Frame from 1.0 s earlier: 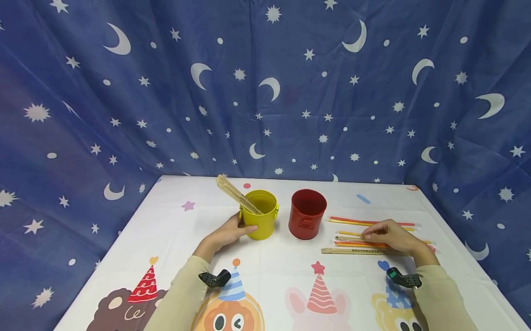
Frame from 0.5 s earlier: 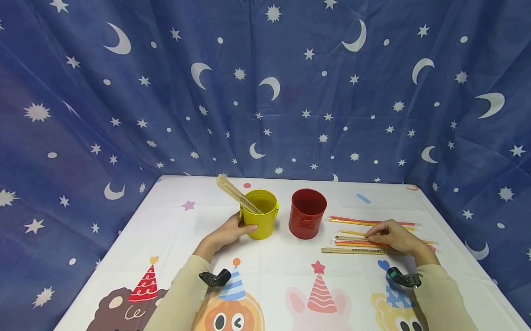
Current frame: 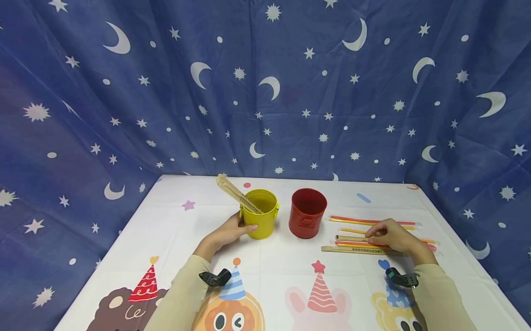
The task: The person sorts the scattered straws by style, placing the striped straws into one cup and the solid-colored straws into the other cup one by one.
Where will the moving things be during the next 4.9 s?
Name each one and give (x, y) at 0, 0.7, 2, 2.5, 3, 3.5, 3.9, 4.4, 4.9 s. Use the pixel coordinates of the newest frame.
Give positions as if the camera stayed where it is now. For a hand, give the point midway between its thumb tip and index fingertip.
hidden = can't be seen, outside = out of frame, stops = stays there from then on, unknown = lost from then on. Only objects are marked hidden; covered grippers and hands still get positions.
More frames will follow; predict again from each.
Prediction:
paper-wrapped chopsticks: (370, 240) (368, 232) (355, 201) (338, 187) (309, 171) (285, 158) (267, 160) (253, 169) (248, 178)
right hand: (366, 239) (364, 233) (352, 200) (336, 186) (309, 169) (285, 158) (267, 158) (251, 166) (247, 174)

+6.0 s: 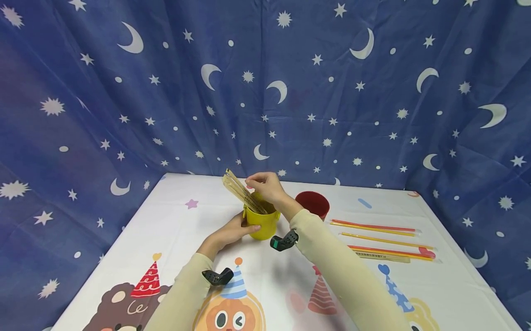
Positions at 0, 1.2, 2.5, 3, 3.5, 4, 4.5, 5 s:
paper-wrapped chopsticks: (368, 256) (368, 256) (368, 256) (368, 256) (366, 255) (367, 257) (366, 256) (370, 242)
right hand: (246, 182) (269, 192) (340, 235) (346, 250) (352, 254) (353, 255) (353, 252) (354, 235)

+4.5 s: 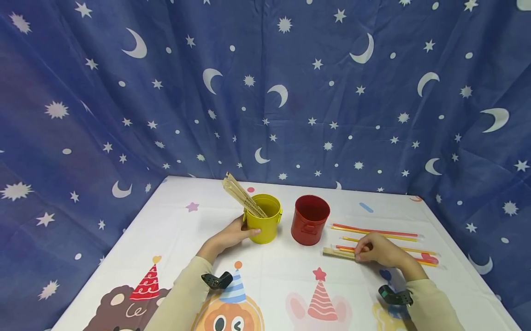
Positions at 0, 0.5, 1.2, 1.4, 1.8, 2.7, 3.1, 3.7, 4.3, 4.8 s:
paper-wrapped chopsticks: (363, 258) (366, 245) (357, 231) (355, 227) (345, 206) (282, 165) (266, 170) (256, 186) (253, 190) (249, 192)
right hand: (354, 257) (354, 240) (354, 229) (351, 225) (342, 205) (281, 163) (265, 168) (253, 183) (250, 189) (253, 186)

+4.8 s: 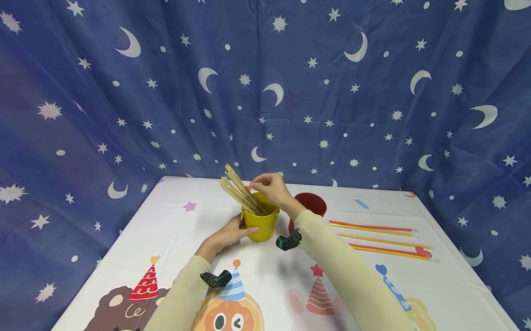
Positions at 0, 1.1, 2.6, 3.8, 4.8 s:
left hand: (255, 217) (255, 213) (245, 235) (292, 226) unknown
right hand: (250, 185) (293, 207) (342, 204) (353, 206) (362, 225)

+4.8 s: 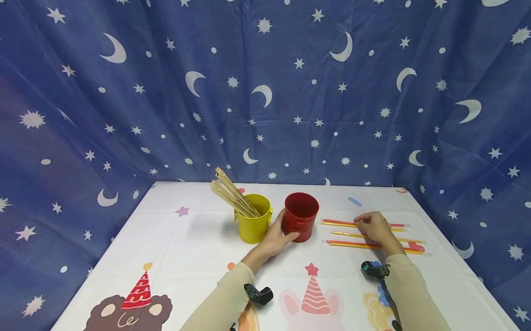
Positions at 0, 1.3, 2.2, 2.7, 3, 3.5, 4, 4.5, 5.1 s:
red wrapped straw: (361, 223) (361, 225) (354, 190) (345, 168) (326, 164) (300, 175) (291, 184) (286, 186) (286, 186)
right hand: (355, 223) (352, 225) (354, 191) (342, 174) (323, 171) (299, 179) (291, 186) (294, 187) (313, 194)

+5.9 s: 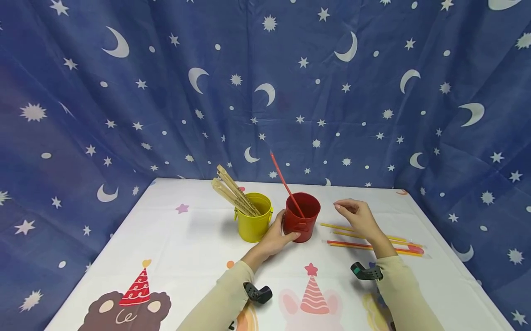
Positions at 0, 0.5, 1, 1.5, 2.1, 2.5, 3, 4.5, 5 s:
yellow wrapped straw: (353, 230) (353, 230) (361, 230) (361, 230) (358, 214) (357, 205) (356, 200) (341, 168) (311, 184)
right hand: (333, 205) (348, 224) (355, 232) (354, 231) (355, 214) (357, 206) (352, 201) (333, 175) (303, 190)

